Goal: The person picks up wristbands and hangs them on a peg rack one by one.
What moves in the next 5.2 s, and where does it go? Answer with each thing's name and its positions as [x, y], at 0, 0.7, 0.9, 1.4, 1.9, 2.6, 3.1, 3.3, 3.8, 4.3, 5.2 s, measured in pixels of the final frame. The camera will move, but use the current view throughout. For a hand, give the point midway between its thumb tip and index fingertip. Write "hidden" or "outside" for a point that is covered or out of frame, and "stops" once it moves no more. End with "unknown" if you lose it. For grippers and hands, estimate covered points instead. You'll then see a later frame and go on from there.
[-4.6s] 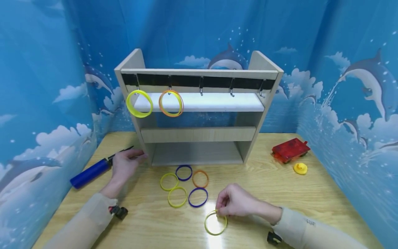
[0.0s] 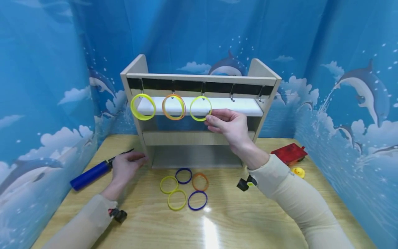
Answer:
blue wristband: [197, 201] [197, 201] [197, 201] [197, 201] [197, 201] [202, 204] [204, 204] [205, 202] [206, 190] [209, 176] [210, 147]
right hand: [208, 115] [216, 141] [213, 162] [207, 193] [204, 198] [207, 197] [208, 196] [209, 195] [211, 183] [216, 170] [219, 142]

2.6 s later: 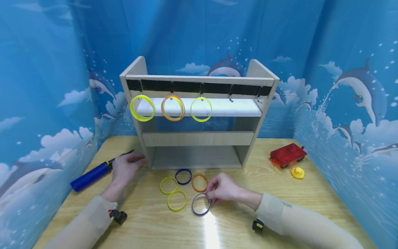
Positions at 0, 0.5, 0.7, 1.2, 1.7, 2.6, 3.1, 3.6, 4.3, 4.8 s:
blue wristband: [201, 204] [203, 204] [204, 202] [206, 190] [209, 177] [209, 147] [209, 120] [204, 107] [202, 109] [200, 108]
right hand: [207, 198] [208, 197] [209, 195] [211, 183] [215, 170] [218, 142] [219, 120] [215, 110] [211, 114] [210, 116]

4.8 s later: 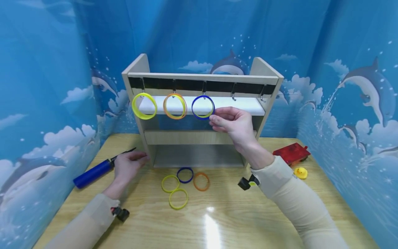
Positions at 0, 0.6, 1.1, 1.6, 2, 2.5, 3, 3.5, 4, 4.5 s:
orange wristband: [201, 182] [201, 182] [201, 182] [202, 182] [202, 182] [201, 184] [202, 185] [205, 182] [207, 174] [208, 159]
right hand: [212, 115] [215, 137] [207, 173] [205, 178] [205, 179] [205, 179] [206, 178] [209, 176] [212, 167] [215, 151]

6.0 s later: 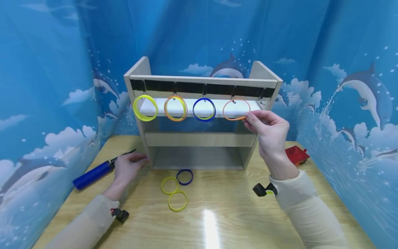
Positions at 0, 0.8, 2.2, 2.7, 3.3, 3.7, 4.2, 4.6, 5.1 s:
yellow wristband: [178, 201] [178, 201] [178, 201] [180, 203] [188, 192] [199, 181] [214, 164] [226, 137] [235, 112]
right hand: [247, 113] [236, 116] [182, 197] [184, 196] [192, 185] [204, 175] [222, 157] [236, 131] [249, 107]

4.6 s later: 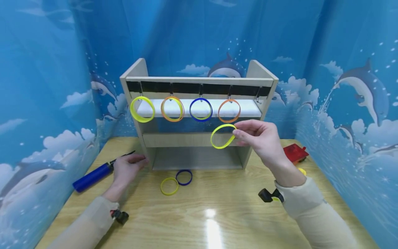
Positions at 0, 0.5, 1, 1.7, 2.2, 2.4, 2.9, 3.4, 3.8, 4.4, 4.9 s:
yellow wristband: [223, 136] [232, 112] stops
blue wristband: [184, 177] [184, 177] [184, 177] [184, 177] [184, 177] [184, 177] [184, 178] [184, 177] [183, 177] [198, 176] [219, 165]
right hand: [233, 130] [246, 106] [238, 112] [238, 114] [213, 154] [201, 168] [190, 178] [190, 175] [191, 175] [203, 171] [226, 161]

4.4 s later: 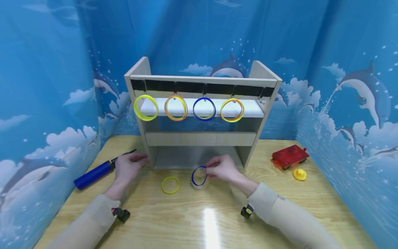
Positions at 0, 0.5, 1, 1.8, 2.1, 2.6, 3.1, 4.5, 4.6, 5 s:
blue wristband: [200, 176] [221, 164] [242, 147] [267, 110] [258, 114] stops
right hand: [205, 170] [228, 160] [251, 143] [279, 107] [266, 117] [261, 117] [263, 116] [177, 182] stops

